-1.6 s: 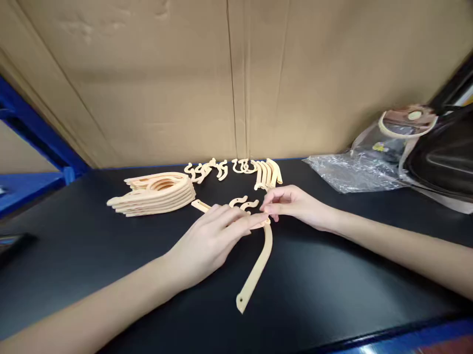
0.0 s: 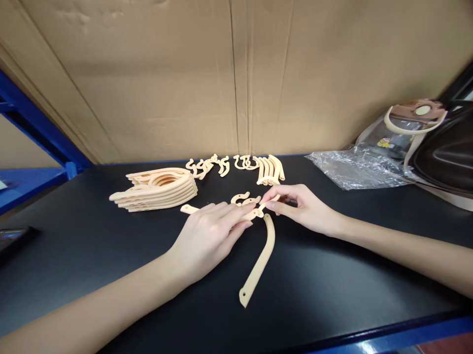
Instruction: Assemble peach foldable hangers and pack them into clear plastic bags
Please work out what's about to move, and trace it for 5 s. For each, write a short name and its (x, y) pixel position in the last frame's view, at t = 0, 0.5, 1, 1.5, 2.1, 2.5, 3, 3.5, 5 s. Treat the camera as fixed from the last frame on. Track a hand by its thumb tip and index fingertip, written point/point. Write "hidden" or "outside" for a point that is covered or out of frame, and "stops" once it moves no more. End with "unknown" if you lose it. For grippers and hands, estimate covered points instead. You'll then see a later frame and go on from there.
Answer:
peach foldable hanger (first arm and body): (192, 209) (189, 208) (225, 206) (209, 244) (210, 247) (211, 248) (212, 250) (215, 247) (253, 237)
peach hanger arm: (261, 262) (261, 262) (264, 265) (273, 225) (263, 222) (261, 220) (258, 224) (258, 224) (300, 185)
peach hanger hook: (268, 202) (266, 202) (220, 160) (225, 175) (237, 182) (239, 183) (235, 179) (237, 182) (255, 190)
left hand: (247, 219)/(255, 206) (246, 216)/(252, 204) (238, 202)/(231, 191) (243, 200)/(236, 209) (248, 208)/(250, 208) (248, 210)/(248, 212) (252, 216)/(241, 222) (255, 217)/(244, 224) (244, 240)/(262, 233)
right hand: (263, 206)/(261, 210) (263, 208)/(259, 208) (262, 244)/(271, 241) (276, 230)/(269, 227) (266, 230)/(257, 220) (265, 228)/(262, 218) (264, 231)/(262, 218) (264, 232)/(264, 221) (266, 236)/(255, 223)

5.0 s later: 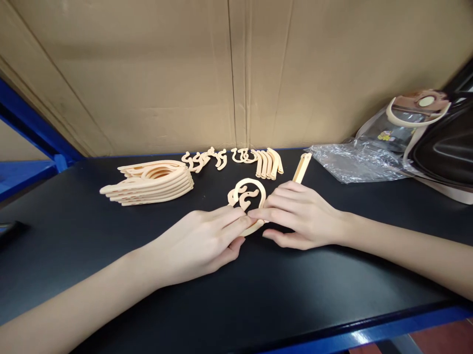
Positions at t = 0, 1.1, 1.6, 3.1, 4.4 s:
peach foldable hanger (first arm and body): (250, 230) (251, 262) (251, 263) (257, 202) (255, 207)
peach hanger arm: (299, 177) (300, 191) hidden (322, 192) (326, 197)
peach hanger hook: (253, 183) (266, 204) hidden (290, 167) (290, 167)
small peach hanger clip: (246, 199) (247, 207) (239, 211) (217, 194) (222, 204)
left hand: (241, 234)/(259, 226) (234, 213)/(228, 221) (213, 196)/(216, 208) (228, 194)/(207, 213) (232, 212)/(204, 211)
right hand: (263, 229)/(252, 216) (264, 278)/(284, 243) (261, 222)/(254, 215) (262, 211)/(269, 209) (262, 214)/(270, 212)

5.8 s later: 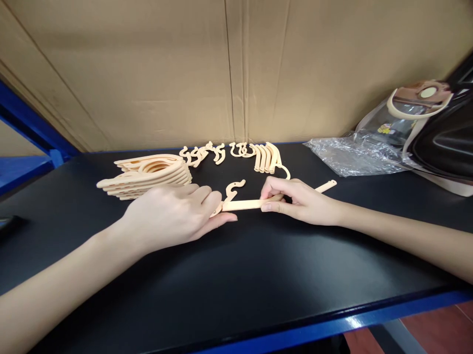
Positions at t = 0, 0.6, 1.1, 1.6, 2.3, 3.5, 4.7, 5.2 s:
peach foldable hanger (first arm and body): (251, 205) (255, 209) (255, 221) (248, 215) (251, 218) (205, 231) (207, 190) (194, 200)
peach hanger arm: (322, 188) (319, 183) (314, 185) (290, 184) (281, 201) (237, 246) (238, 255) (245, 240)
peach hanger hook: (285, 171) hidden hidden hidden (251, 196) (226, 215) hidden (212, 198)
small peach hanger clip: (217, 208) (241, 184) (251, 203) (240, 211) hidden hidden hidden hidden
small peach hanger clip: (231, 191) (231, 191) (231, 191) (231, 191) (231, 191) (248, 195) (263, 206) (266, 206)
left hand: (232, 213)/(200, 210) (211, 200)/(231, 205) (244, 228)/(247, 215) (231, 223)/(245, 217) (226, 212)/(242, 218) (217, 196)/(226, 193) (246, 226)/(235, 224) (255, 244)/(252, 241)
right hand: (260, 210)/(268, 207) (262, 217)/(261, 192) (259, 229)/(247, 175) (262, 191)/(260, 179) (259, 203)/(266, 209) (261, 197)/(253, 187) (266, 207)/(267, 222) (269, 199)/(262, 212)

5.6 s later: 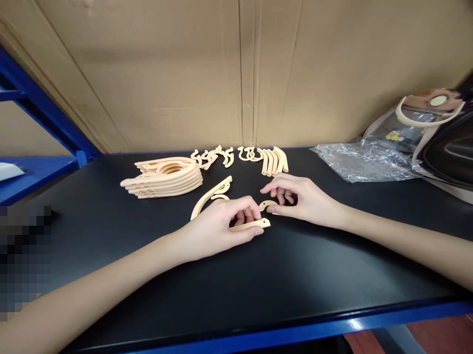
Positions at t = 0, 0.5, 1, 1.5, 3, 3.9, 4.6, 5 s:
peach foldable hanger (first arm and body): (205, 199) (222, 186) (221, 185) (206, 185) (207, 187) (223, 182) (232, 182) (240, 191)
peach hanger arm: (250, 225) (246, 211) (247, 210) (245, 209) (245, 219) (265, 224) (270, 229) (261, 236)
peach hanger hook: (220, 197) (220, 193) (219, 189) (218, 185) (222, 189) (236, 184) (248, 181) (252, 186)
small peach hanger clip: (271, 206) (285, 221) (277, 199) (272, 203) (275, 220) (273, 208) (276, 222) (270, 231)
left hand: (265, 231)/(259, 228) (264, 224)/(259, 216) (262, 218)/(256, 216) (258, 215)/(259, 213) (260, 221)/(256, 219) (259, 223)/(267, 222) (257, 223)/(268, 220) (246, 199)/(246, 191)
right hand: (267, 209)/(262, 198) (266, 215)/(274, 213) (272, 203)/(272, 202) (268, 219)/(272, 215) (265, 227)/(281, 222) (272, 210)/(258, 205) (277, 226)/(263, 226) (272, 263)/(253, 228)

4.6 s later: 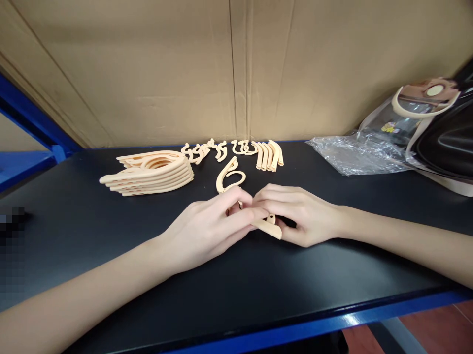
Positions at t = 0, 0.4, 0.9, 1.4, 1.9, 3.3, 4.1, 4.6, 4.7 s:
peach foldable hanger (first arm and body): (222, 177) (231, 187) (227, 192) (230, 196) (239, 205) (261, 202) (243, 194) stops
peach hanger arm: (263, 226) (253, 233) (251, 234) (249, 215) (244, 223) hidden hidden hidden hidden
peach hanger hook: (239, 176) (244, 181) (241, 183) (241, 196) hidden (257, 196) (248, 182) (248, 179) (247, 178)
small peach hanger clip: (270, 218) (263, 228) (261, 226) hidden hidden hidden hidden hidden hidden
left hand: (250, 220)/(261, 217) (237, 195)/(238, 186) (231, 192)/(232, 181) (229, 187)/(234, 179) (237, 195)/(243, 194) (240, 208)/(244, 208) (244, 212)/(244, 178) (241, 209)/(243, 174) (240, 209)/(244, 174)
right hand: (271, 222)/(256, 223) (265, 262)/(246, 225) (269, 272)/(246, 228) (276, 212)/(248, 213) (261, 223)/(253, 218) (259, 204)/(253, 190) (261, 193)/(272, 199) (266, 192)/(259, 193) (266, 193)/(259, 193)

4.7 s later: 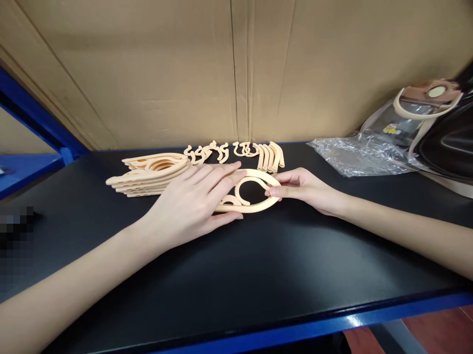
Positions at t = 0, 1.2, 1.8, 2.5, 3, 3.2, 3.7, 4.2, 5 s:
peach foldable hanger (first arm and body): (244, 192) (145, 158) (151, 161) stops
small peach hanger clip: hidden (236, 147) (236, 147) (236, 147) (236, 147) (236, 147) (236, 147) (234, 146) (243, 189)
left hand: (241, 210)/(245, 176) (144, 170)/(143, 149) (150, 174)/(146, 152) (153, 169)/(150, 151) (141, 172)/(137, 146) (139, 175)/(137, 146) (243, 225)/(253, 197) (246, 227)/(256, 208) (219, 175)/(220, 170)
right hand: (266, 194)/(260, 195) (268, 173)/(258, 193) (263, 180)/(259, 195) (263, 186)/(259, 197) (263, 188)/(258, 198) (262, 189)/(258, 199) (265, 179)/(260, 187) (237, 172)/(226, 165) (256, 222)/(247, 214)

